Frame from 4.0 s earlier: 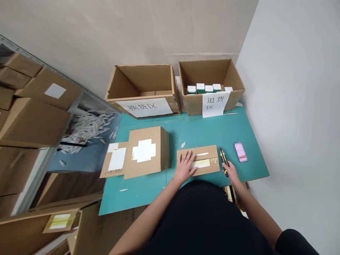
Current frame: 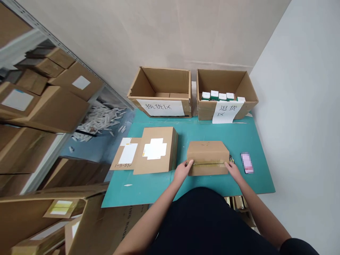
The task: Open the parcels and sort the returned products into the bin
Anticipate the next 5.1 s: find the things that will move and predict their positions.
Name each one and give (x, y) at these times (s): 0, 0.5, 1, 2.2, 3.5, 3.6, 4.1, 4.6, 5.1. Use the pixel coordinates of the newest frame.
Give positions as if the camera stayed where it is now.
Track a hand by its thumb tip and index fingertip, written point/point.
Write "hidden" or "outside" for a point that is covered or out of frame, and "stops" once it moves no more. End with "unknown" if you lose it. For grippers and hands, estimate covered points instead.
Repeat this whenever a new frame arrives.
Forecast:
small taped cardboard parcel: (208, 158) (208, 146) (208, 152) stops
yellow and black utility knife: (233, 162) (233, 162) (233, 162) (216, 151) (198, 152) (199, 152) (201, 153) (215, 152) (234, 151)
left hand: (193, 162)/(192, 164) (194, 148)/(193, 148) (192, 154)/(192, 154) (193, 158)/(191, 154) stops
right hand: (224, 163)/(223, 162) (222, 144)/(221, 150) unknown

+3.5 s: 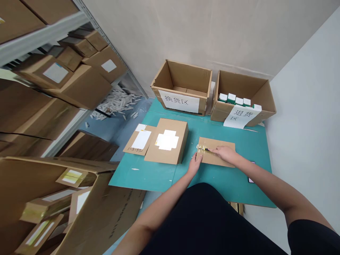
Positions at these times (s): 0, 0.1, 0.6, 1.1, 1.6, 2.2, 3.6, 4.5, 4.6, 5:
yellow and black utility knife: (212, 152) (213, 152) (215, 153) (229, 154) (247, 157) (258, 161) (251, 162) stops
left hand: (202, 155)/(200, 151) (202, 155)/(200, 151) (202, 155)/(200, 151) (201, 155)/(199, 151) (201, 155)/(199, 151) (201, 155)/(194, 148) (211, 164)/(211, 149) (212, 163)/(211, 148) (212, 163)/(211, 148) (211, 157)/(211, 146)
right hand: (217, 153)/(208, 149) (217, 152)/(208, 149) (219, 152)/(210, 150) (233, 156)/(224, 153) (256, 161)/(242, 156) (258, 167)/(254, 159) (242, 166)/(242, 160) stops

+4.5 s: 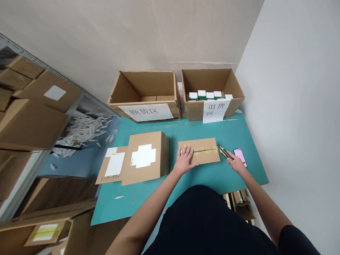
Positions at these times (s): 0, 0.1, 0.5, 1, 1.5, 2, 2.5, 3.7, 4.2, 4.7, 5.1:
left hand: (198, 163)/(194, 149) (198, 163)/(194, 149) (197, 158)/(193, 148) (196, 158)/(192, 147) (196, 158)/(192, 147) (196, 154)/(193, 142) (195, 152)/(194, 141) stops
right hand: (227, 158)/(226, 151) (227, 158)/(226, 152) (228, 158)/(227, 151) (229, 159)/(228, 152) (231, 161)/(228, 153) (232, 157)/(230, 150) (229, 157)/(228, 151) (231, 162)/(228, 155) (231, 164)/(229, 157) (233, 160)/(231, 154) (230, 161)/(229, 155)

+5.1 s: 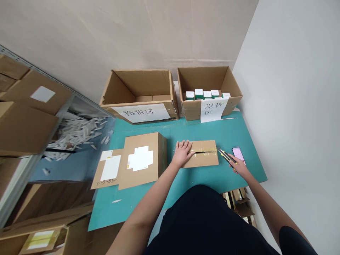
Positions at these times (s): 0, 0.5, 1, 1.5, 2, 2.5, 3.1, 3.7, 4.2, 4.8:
yellow and black utility knife: (228, 158) (228, 160) (228, 161) (227, 164) (227, 164) (226, 167) (227, 171) (230, 167) (225, 163) (226, 170)
right hand: (229, 160)/(227, 154) (230, 163)/(228, 157) (231, 165)/(228, 158) (229, 165)/(227, 159) (228, 168)/(227, 160) (227, 171)/(226, 164) (228, 174)/(226, 167) (231, 171)/(230, 163) (227, 168)/(226, 160) (228, 172)/(225, 164)

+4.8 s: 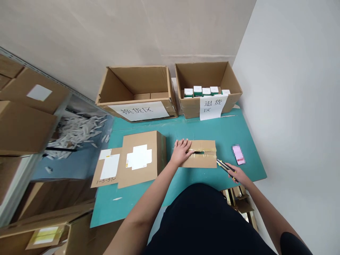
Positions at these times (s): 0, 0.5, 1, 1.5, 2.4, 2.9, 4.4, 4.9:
yellow and black utility knife: (226, 168) (229, 167) (220, 147) (219, 143) (219, 142) (223, 155) stops
left hand: (193, 151)/(192, 142) (192, 153)/(193, 143) (192, 159)/(187, 148) (189, 151)/(189, 144) (185, 161)/(180, 152) (195, 157)/(194, 144) stops
right hand: (227, 170)/(225, 162) (230, 170)/(229, 165) (220, 148)/(218, 148) (219, 145)/(219, 144) (219, 144)/(218, 143) (224, 157)/(223, 154) (227, 159)/(225, 154) (227, 159)/(225, 153)

